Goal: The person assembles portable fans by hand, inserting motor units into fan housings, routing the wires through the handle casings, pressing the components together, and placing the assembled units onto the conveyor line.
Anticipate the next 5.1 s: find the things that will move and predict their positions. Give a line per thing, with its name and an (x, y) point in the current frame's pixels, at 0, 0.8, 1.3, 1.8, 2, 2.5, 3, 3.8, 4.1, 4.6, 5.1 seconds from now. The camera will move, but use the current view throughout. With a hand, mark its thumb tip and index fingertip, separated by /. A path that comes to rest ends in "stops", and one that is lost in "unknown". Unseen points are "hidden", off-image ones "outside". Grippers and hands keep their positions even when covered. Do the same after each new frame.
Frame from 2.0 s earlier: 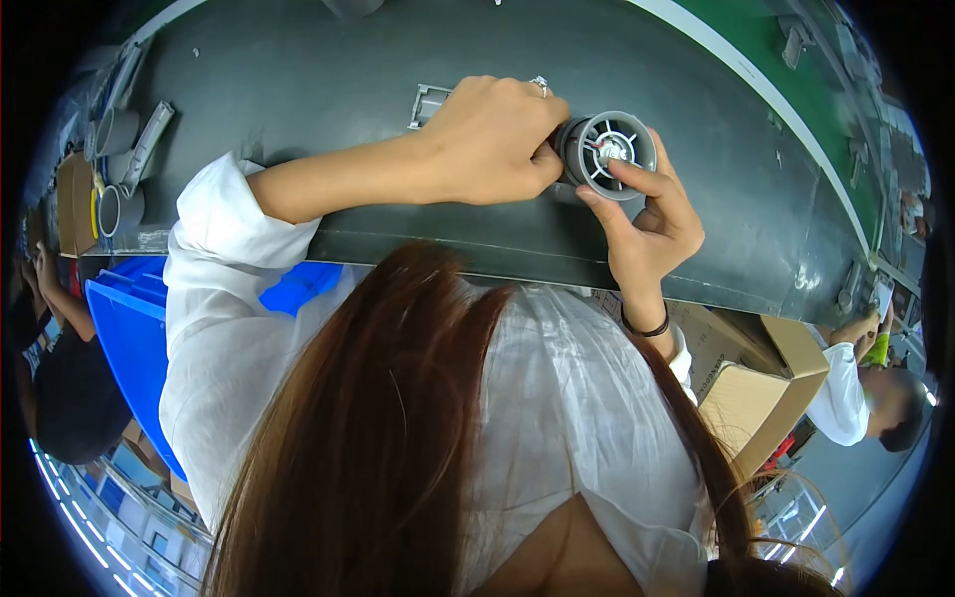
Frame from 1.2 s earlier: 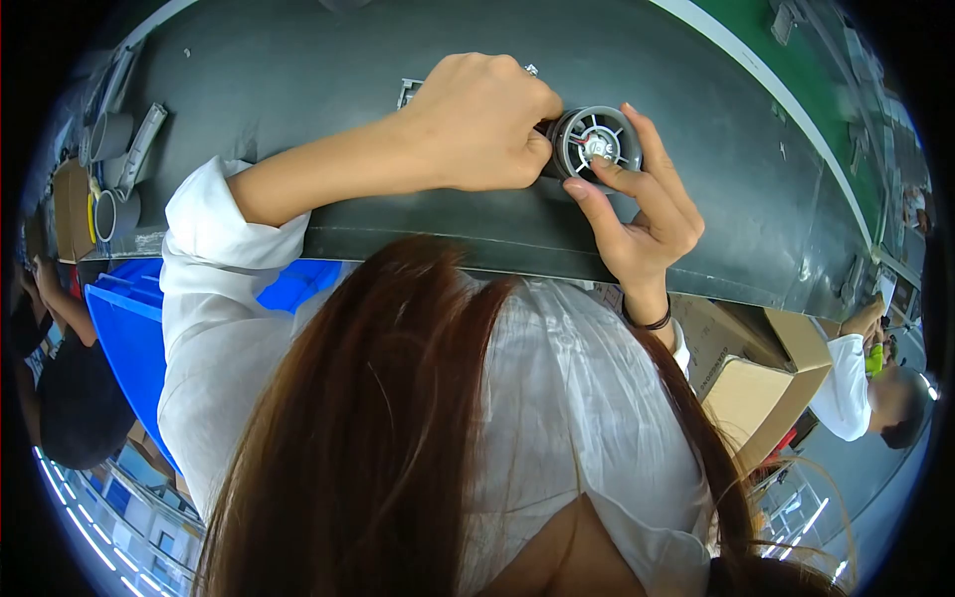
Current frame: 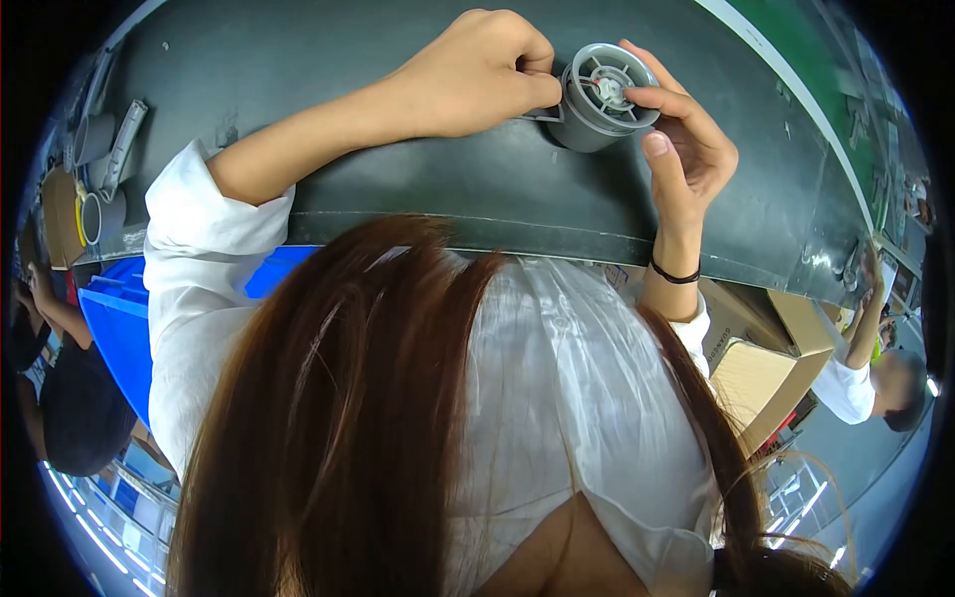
gray fan housing with handle: (571, 116) (544, 118) (537, 121) (541, 136) (542, 136) (545, 134) (539, 139) (550, 142) (565, 142) (564, 145) (554, 141)
gray cylindrical motor unit with red wire: (612, 90) (596, 118) (588, 125) (593, 141) (596, 142) (597, 144) (592, 145) (594, 161) (594, 192) (595, 192) (591, 181)
left hand: (532, 88)/(502, 88) (512, 102)/(483, 95) (521, 105)/(492, 105) (519, 127)/(519, 110) (527, 124)/(530, 114) (533, 123)/(540, 117) (518, 122)/(522, 117) (510, 148)/(514, 143) (517, 160)/(492, 162) stops
right hand: (639, 128)/(630, 85) (565, 140)/(619, 135) (566, 144)/(622, 141) (572, 157)/(616, 138) (571, 157)/(607, 132) (573, 153)/(605, 126) (569, 154)/(603, 127) (568, 173)/(635, 121) (560, 199)/(641, 152) (558, 199)/(638, 139) (564, 178)/(617, 118)

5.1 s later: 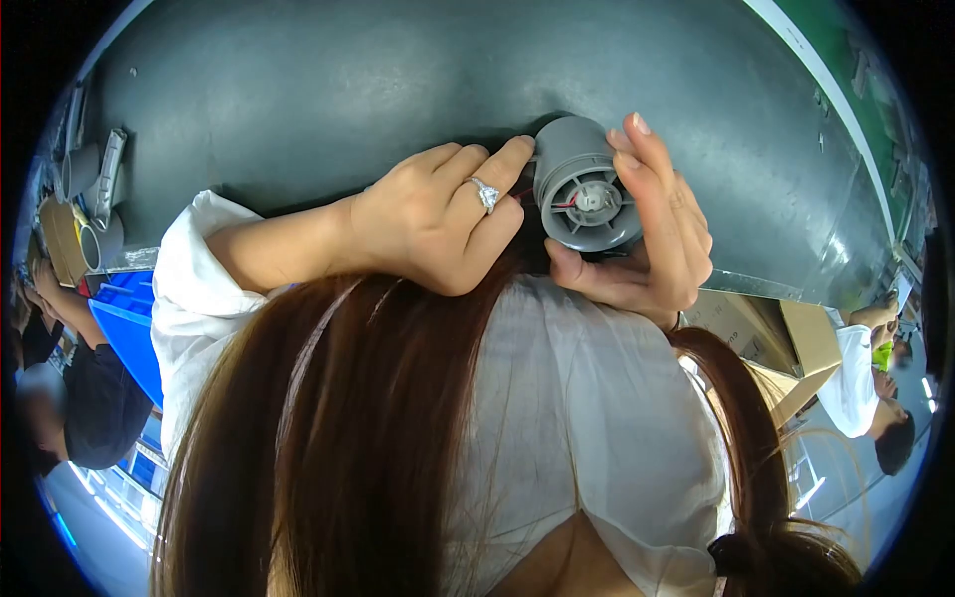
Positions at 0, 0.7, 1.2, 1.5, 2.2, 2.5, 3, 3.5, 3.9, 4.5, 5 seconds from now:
gray fan housing with handle: (552, 152) (529, 179) (526, 188) (525, 186) (543, 183) (556, 179) hidden hidden hidden hidden hidden
gray cylindrical motor unit with red wire: (591, 201) (585, 185) (585, 195) (588, 195) (616, 192) (635, 194) hidden hidden hidden hidden hidden
left hand: (498, 193)/(470, 204) (487, 189)/(487, 182) (460, 204)/(465, 189) (459, 195)/(457, 186) (497, 183)/(521, 177) (491, 188)/(490, 179) unknown
right hand: (552, 217)/(619, 151) (546, 195)/(612, 117) (549, 196)/(615, 121) (551, 194)/(615, 122) (560, 198)/(628, 130) (574, 200)/(646, 130) (590, 200)/(654, 154) (591, 197)/(642, 150) (591, 180)/(639, 133) (577, 203)/(610, 159) (601, 223)/(636, 188)

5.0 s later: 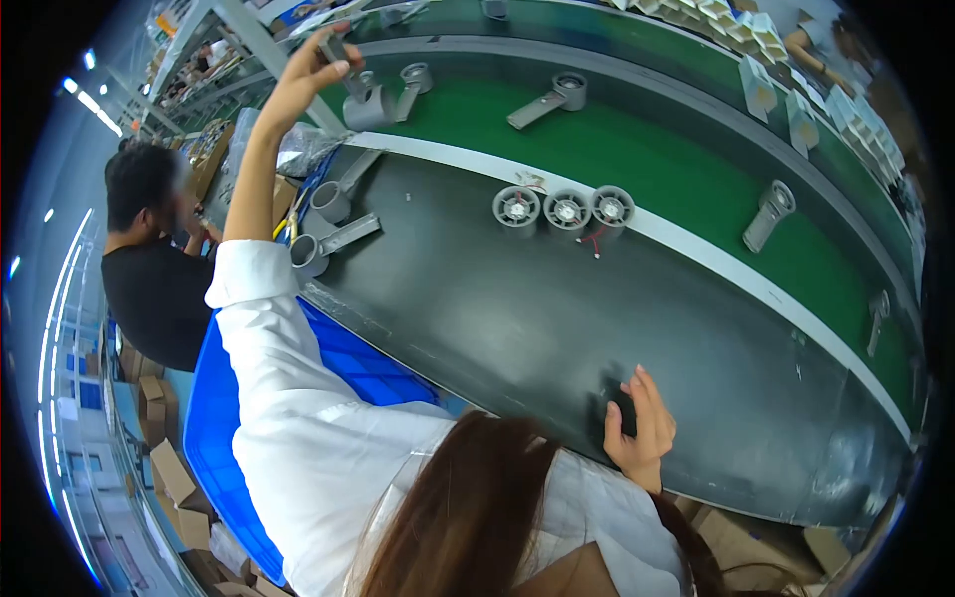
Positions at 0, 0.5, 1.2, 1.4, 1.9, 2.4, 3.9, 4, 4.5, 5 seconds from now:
gray fan housing with handle: (360, 93) (667, 385) (680, 371) (672, 353) (670, 365) (609, 365) (645, 387) stops
gray cylindrical motor unit with red wire: (612, 209) (612, 209) (612, 209) (612, 209) (612, 209) (612, 209) (707, 402) (693, 415) (691, 427) (689, 444)
left hand: (348, 64)/(350, 26) (640, 319)/(657, 299) (633, 370)/(631, 359) (636, 370)/(640, 367) (626, 372)/(639, 369) (590, 332)/(632, 323) (625, 410)/(647, 353) (640, 412)/(658, 370) (643, 405)/(631, 423) (643, 415)/(620, 435)
right hand: (619, 400)/(636, 377) (654, 429)/(712, 360) (742, 380)/(700, 346) (728, 373)/(690, 346) (719, 370)/(704, 339) (659, 405)/(675, 346) (693, 420)/(714, 365) (682, 432)/(700, 378) (668, 434)/(709, 393) (650, 453)/(676, 440)

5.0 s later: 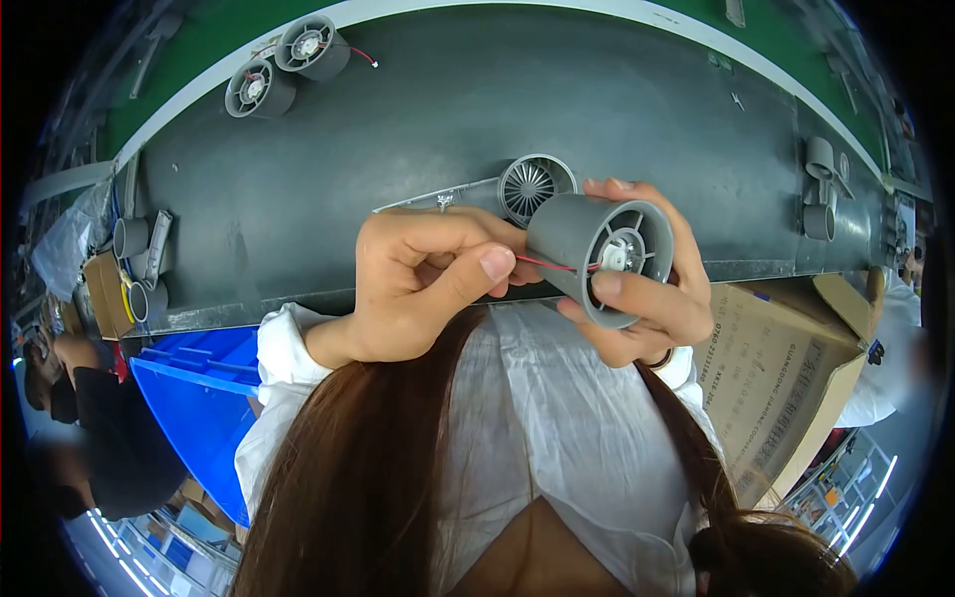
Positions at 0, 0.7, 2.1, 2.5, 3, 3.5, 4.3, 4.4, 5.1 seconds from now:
gray fan housing with handle: (507, 190) (507, 190) (499, 198) (503, 194) (510, 197) (512, 203) (516, 206) (515, 208) (525, 201)
gray cylindrical motor unit with red wire: (613, 257) (600, 279) (541, 204) (539, 203) (539, 203) (539, 201) stops
left hand: (499, 253)/(489, 293) (496, 268)/(495, 299) (475, 220)/(477, 190) (481, 219)/(493, 194) (481, 220)/(493, 192) (484, 217)/(494, 203) (489, 221)/(501, 199) (486, 220)/(501, 199) (508, 219)/(503, 187)
right hand: (558, 294)/(581, 272) (555, 309)/(567, 276) (546, 235)/(516, 202) (545, 234)/(514, 201) (548, 236)/(519, 204) (547, 237)/(521, 200) (547, 236)/(523, 202) (547, 236)/(523, 202) (540, 237)/(545, 206)

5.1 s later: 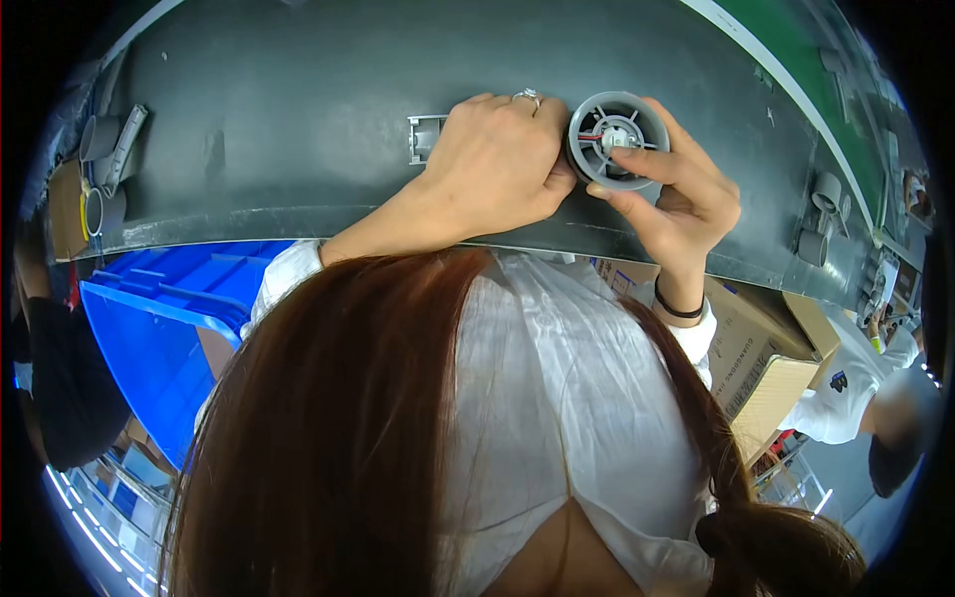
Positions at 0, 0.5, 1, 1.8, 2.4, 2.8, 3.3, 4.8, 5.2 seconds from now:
gray fan housing with handle: (567, 145) (568, 139) (571, 129) (558, 132) (557, 128) (567, 131) (556, 137) (557, 181) (550, 180)
gray cylindrical motor unit with red wire: (616, 140) (611, 131) (614, 122) (604, 129) (607, 124) (620, 128) (610, 135) (596, 189) (595, 188)
left hand: (549, 158)/(553, 123) (547, 151)/(545, 115) (539, 140)/(531, 117) (536, 136)/(530, 116) (535, 139)/(519, 122) (551, 149)/(538, 125) (538, 138)/(519, 131) (526, 168)/(518, 164) (511, 180)/(512, 172)
right hand: (595, 182)/(616, 149) (593, 179)/(615, 146) (598, 166)/(626, 147) (585, 173)/(619, 154) (600, 165)/(621, 138) (610, 170)/(629, 139) (606, 178)/(620, 148) (588, 231)/(593, 146) (587, 226)/(588, 149)

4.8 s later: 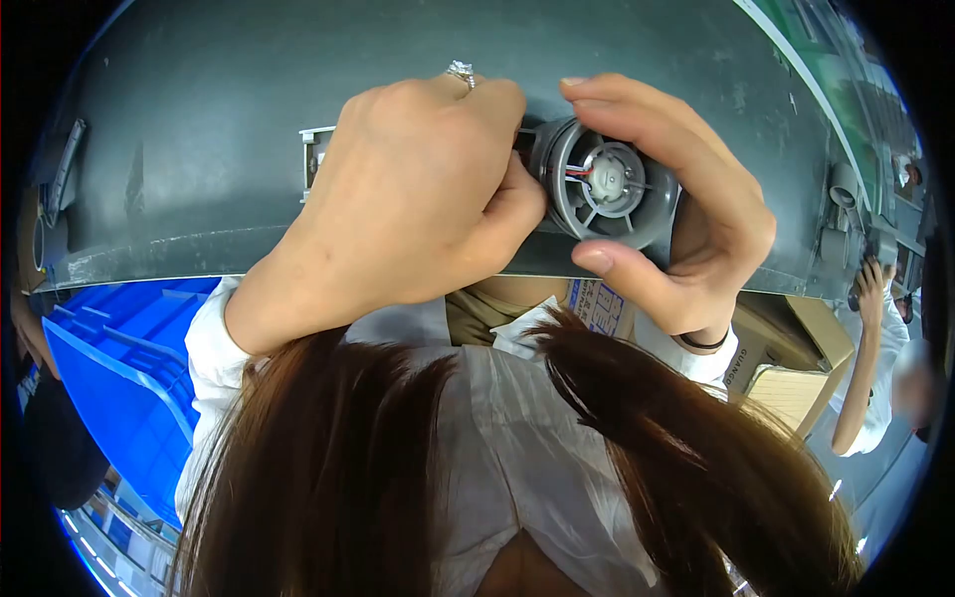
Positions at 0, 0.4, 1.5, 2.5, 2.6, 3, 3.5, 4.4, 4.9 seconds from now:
gray fan housing with handle: (537, 172) (539, 179) (537, 199) (525, 201) (520, 202) (505, 208) (485, 197) hidden hidden
gray cylindrical motor unit with red wire: (606, 181) (618, 189) (602, 206) (585, 207) (582, 207) (561, 210) (542, 201) hidden hidden
left hand: (488, 156)/(473, 148) (462, 176)/(463, 163) (441, 196)/(419, 189) (424, 201)/(415, 191) (426, 201)/(418, 182) (458, 194)/(441, 183) (445, 171)/(422, 172) unknown
right hand: (593, 254)/(596, 107) (592, 246)/(588, 112) (569, 176)/(561, 133) (587, 164)/(561, 138) (589, 166)/(559, 137) (610, 176)/(572, 128) (621, 177)/(599, 123) (581, 217)/(602, 148) (582, 217)/(590, 162)

